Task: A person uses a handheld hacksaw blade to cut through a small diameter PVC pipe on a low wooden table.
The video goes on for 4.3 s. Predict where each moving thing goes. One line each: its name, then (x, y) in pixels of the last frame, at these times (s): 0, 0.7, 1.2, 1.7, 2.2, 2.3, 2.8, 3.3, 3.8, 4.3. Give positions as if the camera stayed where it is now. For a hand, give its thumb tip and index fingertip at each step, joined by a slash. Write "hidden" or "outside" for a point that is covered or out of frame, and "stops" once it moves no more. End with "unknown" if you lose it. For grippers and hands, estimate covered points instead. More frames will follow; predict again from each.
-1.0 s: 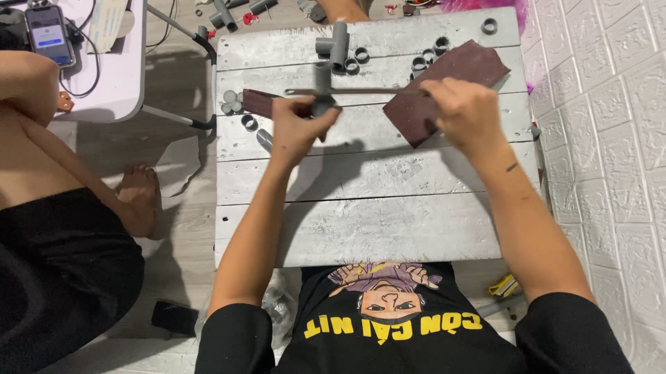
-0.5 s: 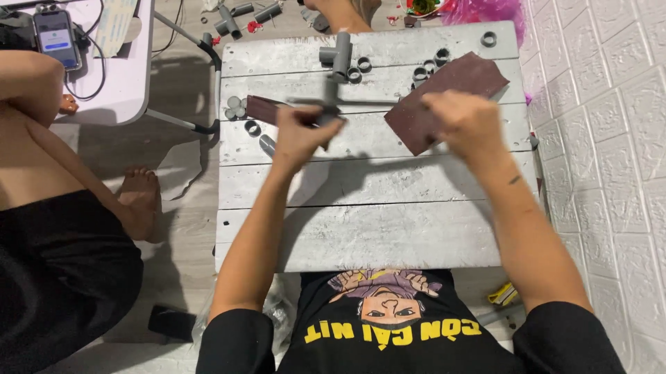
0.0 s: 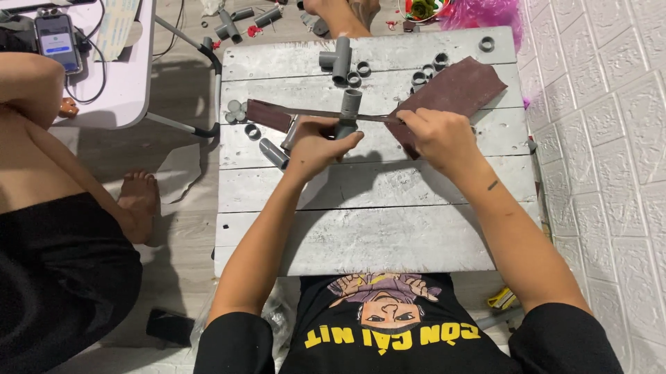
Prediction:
gray PVC pipe with fitting: (349, 114) (323, 102) (359, 116) (349, 144) (350, 184) (343, 154) (352, 143) (351, 128) (371, 133) (375, 127)
thin metal hacksaw blade: (341, 115) (359, 103) (340, 117) (411, 77) (425, 53) (422, 92) (360, 145) (361, 126) (348, 132) (341, 125)
left hand: (356, 132)/(342, 141) (351, 123)/(334, 136) (367, 142)/(357, 145) (366, 170)/(359, 160) (372, 217)/(366, 192) (369, 183)/(359, 159) (372, 158)/(360, 151) (363, 150)/(352, 150) (381, 153)/(368, 162) (390, 151)/(366, 142)
right hand: (420, 116)/(409, 114) (430, 114)/(419, 109) (408, 115)/(394, 116) (446, 111)/(432, 119) (459, 118)/(440, 119) (462, 120)/(441, 118) (419, 143)/(416, 138) (424, 130)/(420, 124) (401, 128)/(398, 125) (403, 132)/(398, 127)

